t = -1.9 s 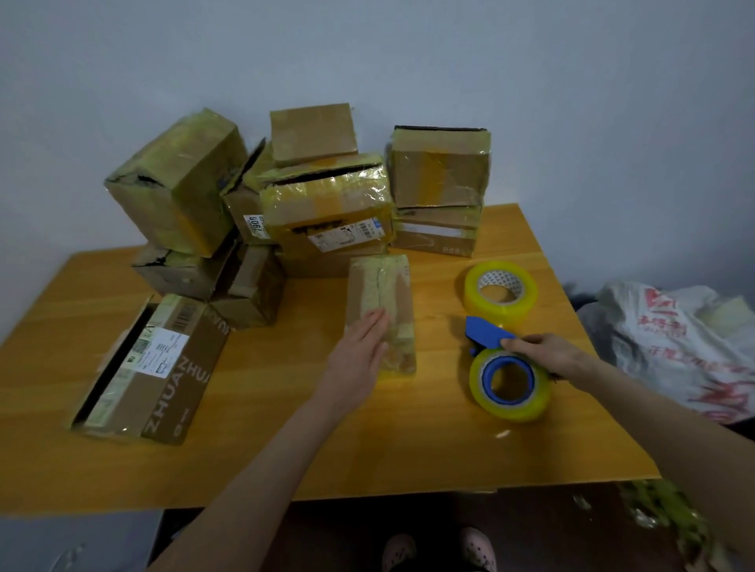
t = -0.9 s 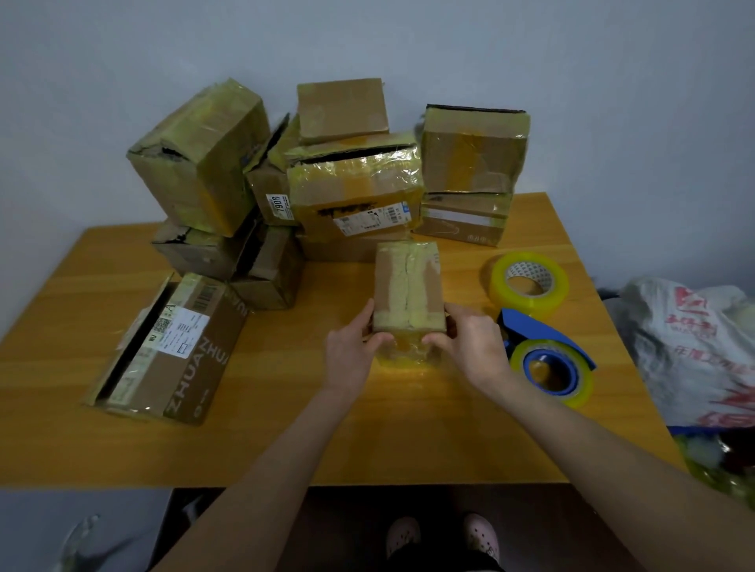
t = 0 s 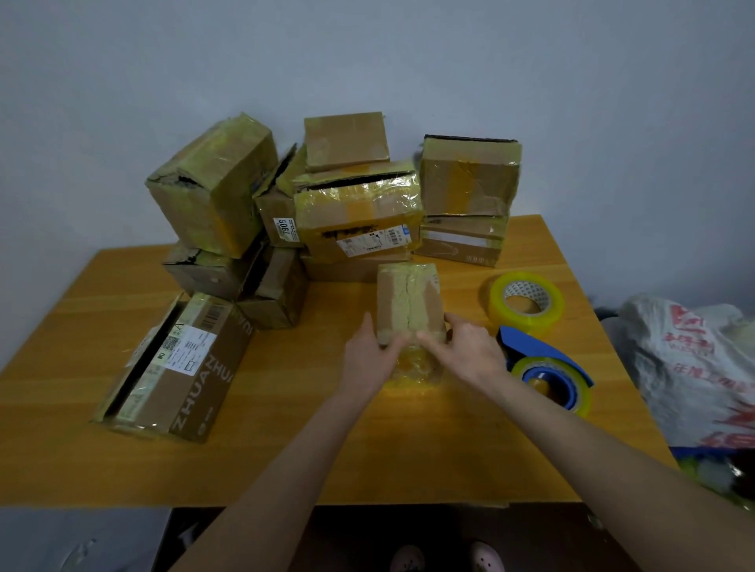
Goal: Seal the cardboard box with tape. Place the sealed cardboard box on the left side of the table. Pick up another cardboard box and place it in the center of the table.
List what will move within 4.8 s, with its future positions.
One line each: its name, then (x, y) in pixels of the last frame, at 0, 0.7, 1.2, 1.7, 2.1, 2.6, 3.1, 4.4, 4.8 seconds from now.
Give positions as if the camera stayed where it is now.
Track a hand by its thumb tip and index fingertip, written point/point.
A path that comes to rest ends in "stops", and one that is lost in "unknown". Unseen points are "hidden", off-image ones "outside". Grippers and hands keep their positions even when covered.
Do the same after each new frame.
small taped cardboard box: (410, 318) (407, 322) (352, 288) (176, 264) (40, 246) (40, 253) (53, 257) (66, 264) (66, 264)
left hand: (407, 329)/(378, 313) (374, 314)/(380, 327) (325, 286)/(313, 286) (125, 272)/(120, 279) outside (15, 265)/(11, 250) (22, 260)/(30, 253) (287, 238)/(293, 226) (307, 181)/(287, 158)
right hand: (414, 327)/(438, 316) (423, 317)/(434, 318) (357, 295)/(381, 282) (190, 281)/(221, 259) (54, 255)/(82, 236) (46, 265)/(52, 253) (39, 265)/(61, 252) (308, 243)/(309, 224) (396, 178)/(419, 171)

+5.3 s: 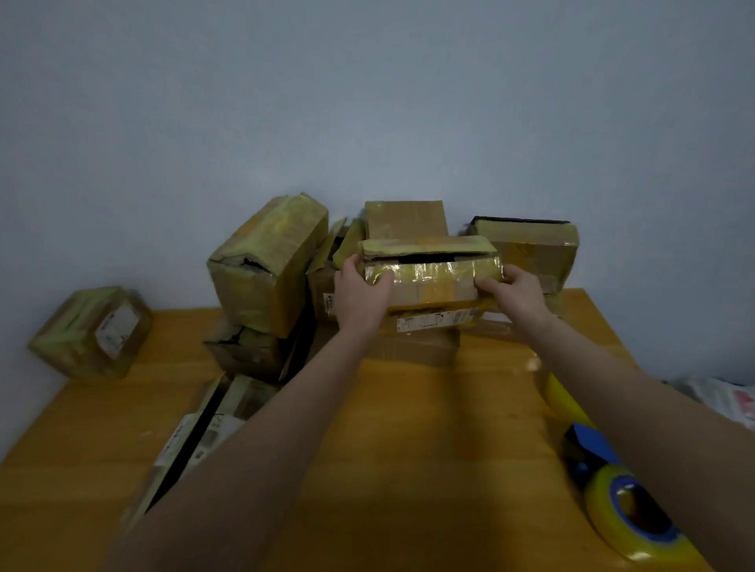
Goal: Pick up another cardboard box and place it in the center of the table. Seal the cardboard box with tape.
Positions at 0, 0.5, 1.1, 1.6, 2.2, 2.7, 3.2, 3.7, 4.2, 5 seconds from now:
long cardboard box with white and blue label: (429, 285) (434, 309) (381, 358) (365, 364) (377, 362) (413, 421) (437, 397) (429, 399) (443, 398) (447, 405)
left hand: (388, 268)/(356, 251) (431, 308)/(376, 280) (361, 369)/(317, 366) (345, 352)/(305, 322) (380, 401)/(372, 314) (402, 451)/(405, 361) (447, 432)/(447, 353) (408, 385)/(367, 359) (415, 401)/(383, 360) (410, 385)/(396, 376)
right hand: (475, 278)/(482, 274) (506, 312)/(514, 297) (446, 358)/(452, 325) (433, 378)/(445, 342) (458, 358)/(455, 377) (481, 308)/(466, 329) (494, 363)/(516, 345) (488, 390)/(503, 362) (501, 380)/(520, 358) (512, 394)/(525, 375)

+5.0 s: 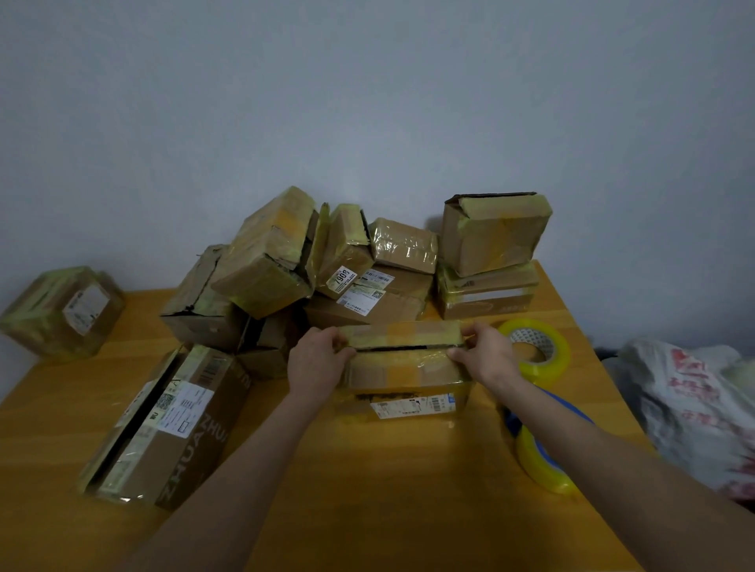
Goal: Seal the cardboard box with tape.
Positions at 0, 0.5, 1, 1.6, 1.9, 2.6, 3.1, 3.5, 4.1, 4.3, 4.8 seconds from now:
long cardboard box with white and blue label: (402, 369) (420, 369) (422, 370) (425, 370) (423, 369) (417, 368) (416, 376) (418, 381) stops
blue tape dispenser with tape roll: (547, 445) (547, 445) (547, 445) (547, 445) (547, 445) (547, 445) (547, 445) (547, 445) (542, 427) (541, 431) (472, 322)
left hand: (353, 343)/(342, 336) (357, 340)/(355, 341) (377, 355)/(372, 342) (371, 341)/(371, 342) (388, 357)/(379, 337) (387, 390)/(383, 337) (402, 399)/(416, 343) (401, 407)/(414, 351) (397, 411)/(416, 351) (398, 410)/(411, 348) (407, 412)/(401, 349)
right hand: (448, 348)/(462, 332) (460, 343)/(474, 332) (468, 341)/(471, 340) (454, 360)/(462, 330) (454, 354)/(460, 329) (455, 352)/(456, 328) (454, 362)/(458, 341) (529, 377)/(542, 352) (548, 422)/(554, 403) (537, 422)/(550, 415) (474, 330)/(466, 301)

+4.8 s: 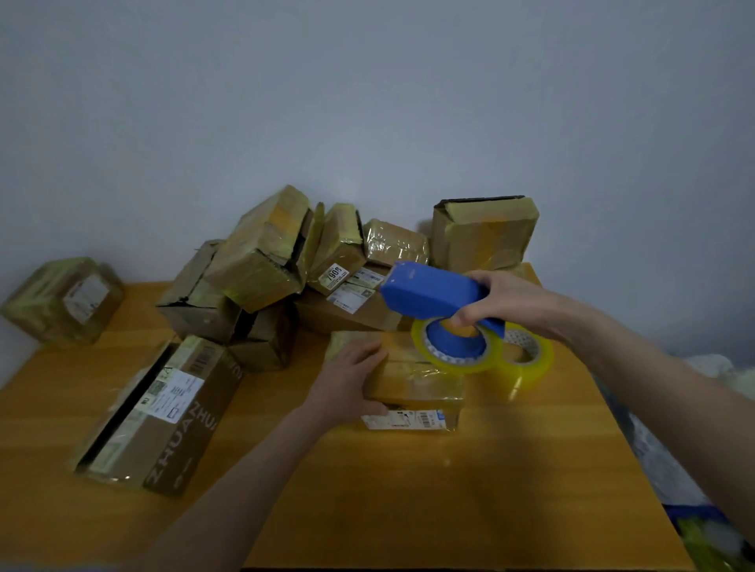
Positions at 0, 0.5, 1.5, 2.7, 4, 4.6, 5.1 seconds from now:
long cardboard box with white and blue label: (396, 379) (385, 381) (385, 381) (391, 383) (405, 376) (381, 375) (385, 376)
blue tape dispenser with tape roll: (446, 316) (414, 327) (394, 321) (416, 341) (525, 370) (503, 380) (525, 387)
left hand: (388, 405)/(385, 344) (325, 327)/(322, 317) (322, 312)/(325, 321) (386, 401)/(362, 338) (379, 396)/(375, 344) (444, 405)/(432, 344) (447, 406)/(434, 347)
right hand: (449, 324)/(445, 298) (424, 348)/(420, 317) (401, 333)/(392, 293) (406, 349)/(398, 305) (538, 386)/(504, 342) (503, 404)/(488, 365) (536, 410)/(505, 360)

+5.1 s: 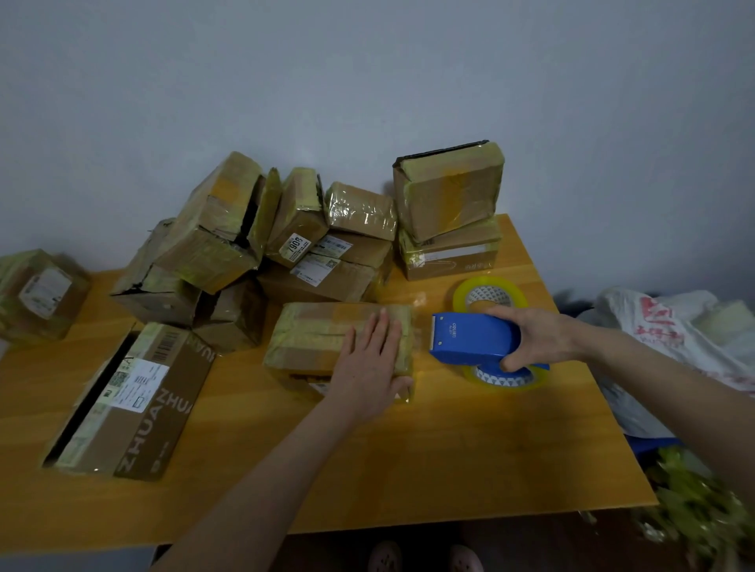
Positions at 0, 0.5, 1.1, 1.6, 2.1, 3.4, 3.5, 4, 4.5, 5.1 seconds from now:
long cardboard box with white and blue label: (340, 349) (339, 349) (338, 351) (324, 352) (304, 362) (394, 328) (403, 323) (409, 317) (403, 324) (403, 324)
blue tape dispenser with tape roll: (490, 347) (479, 352) (489, 327) (451, 317) (422, 326) (466, 310) (476, 305) (502, 288) (462, 286) (448, 284)
left hand: (413, 371)/(396, 314) (412, 371)/(400, 314) (423, 335)/(391, 310) (365, 384)/(372, 331) (323, 401)/(346, 348) (388, 366)/(392, 313) (401, 361)/(401, 310) (413, 359)/(403, 305) (399, 266)/(405, 274) (380, 269)/(378, 275)
right hand: (502, 368)/(472, 320) (474, 368)/(455, 332) (470, 335)/(465, 303) (438, 321)/(441, 287) (406, 333)/(413, 290) (450, 320)/(469, 277) (460, 314)/(480, 273) (506, 303)/(500, 266) (478, 306)/(449, 255) (458, 300)/(433, 253)

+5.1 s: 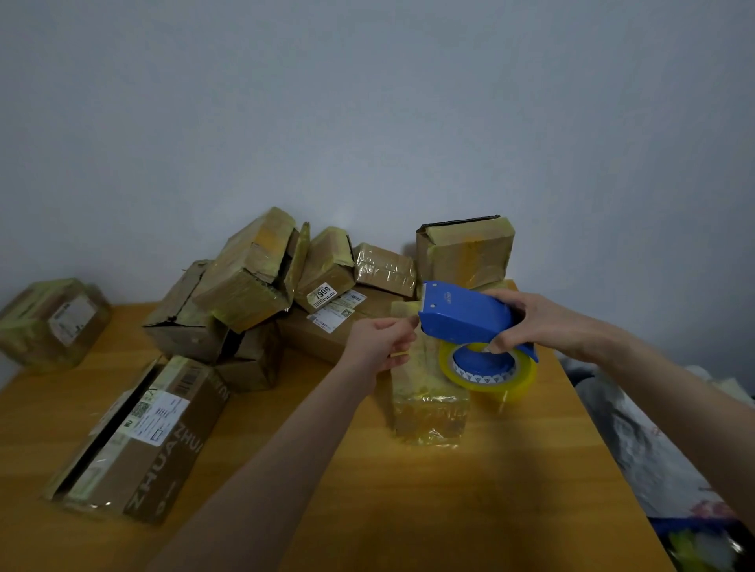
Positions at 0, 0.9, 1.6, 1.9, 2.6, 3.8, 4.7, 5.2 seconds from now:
blue tape dispenser with tape roll: (479, 336) (491, 366) (548, 391) (536, 398) (515, 414) (527, 408) (513, 447) (500, 448)
left hand: (415, 318)/(412, 324) (399, 352)/(407, 358) (373, 378)/(379, 387) (379, 387)/(383, 394) (433, 414)/(450, 375) (431, 426)/(456, 383) (436, 425)/(444, 373) (405, 387)/(389, 357)
right hand: (489, 351)/(465, 308) (497, 383)/(470, 339) (547, 404)/(517, 359) (538, 413)/(507, 372) (512, 434)/(496, 390) (507, 416)/(493, 386) (506, 429)/(506, 435) (489, 413)/(494, 413)

